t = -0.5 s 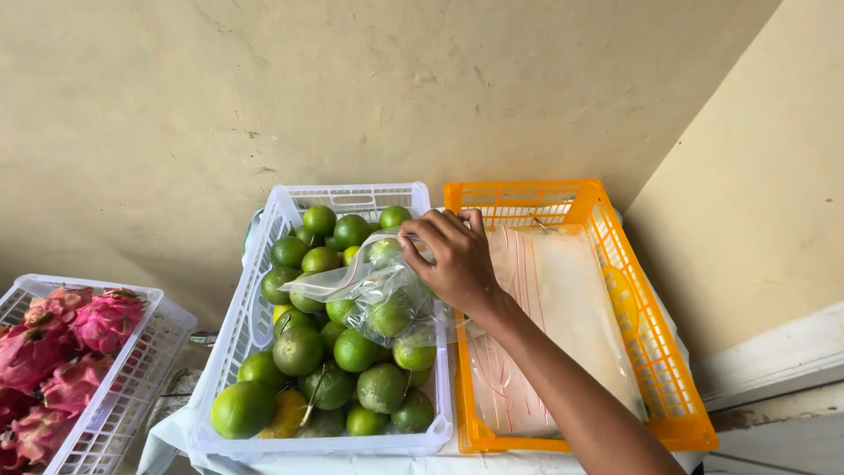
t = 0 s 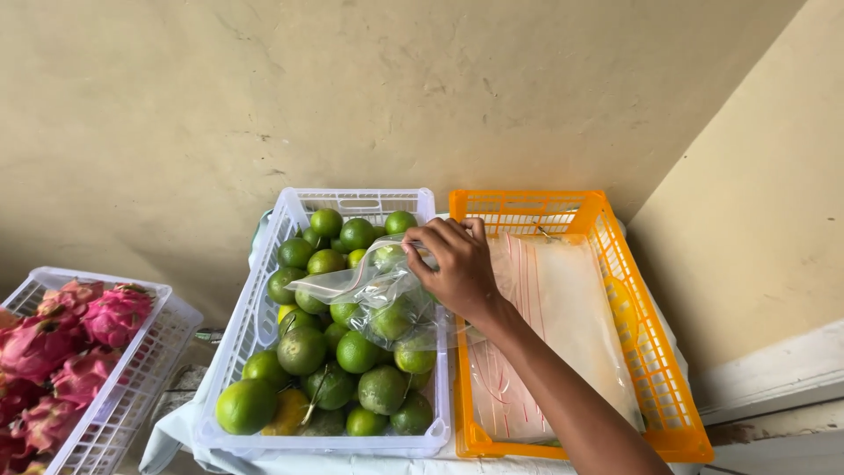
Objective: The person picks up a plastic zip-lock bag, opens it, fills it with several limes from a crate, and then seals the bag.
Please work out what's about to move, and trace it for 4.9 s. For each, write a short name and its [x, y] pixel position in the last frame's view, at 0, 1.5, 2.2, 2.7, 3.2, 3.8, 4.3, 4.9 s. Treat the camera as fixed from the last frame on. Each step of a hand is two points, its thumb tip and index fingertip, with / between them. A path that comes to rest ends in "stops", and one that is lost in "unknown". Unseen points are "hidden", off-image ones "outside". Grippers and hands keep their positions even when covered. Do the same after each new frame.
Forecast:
clear zip-lock bag with limes: [382, 296] [382, 297] [378, 303] [398, 295] [409, 287] stops
right hand: [406, 244]/[403, 241] [400, 248]/[398, 242] [397, 248]/[395, 243] [411, 242]/[411, 227] [430, 240]/[432, 229] [445, 246]/[444, 242] [449, 244]/[450, 239] [450, 242]/[453, 232]

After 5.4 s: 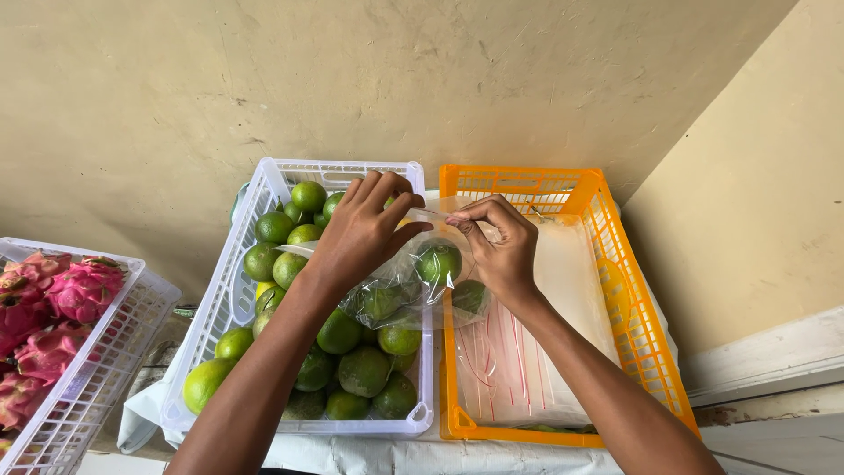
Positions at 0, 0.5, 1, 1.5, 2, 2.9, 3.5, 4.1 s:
left hand: [424, 223]/[419, 209] [429, 218]/[419, 226] [430, 220]/[425, 222] [422, 213]/[413, 219] [419, 209]/[419, 206] [418, 204]/[414, 213] [410, 206]/[403, 213] [393, 197]/[371, 191]
right hand: [453, 215]/[457, 218] [441, 223]/[441, 222] [438, 224]/[440, 213] [457, 210]/[460, 212] [470, 203]/[472, 205] [458, 210]/[458, 208] [461, 204]/[459, 205] [479, 189]/[489, 191]

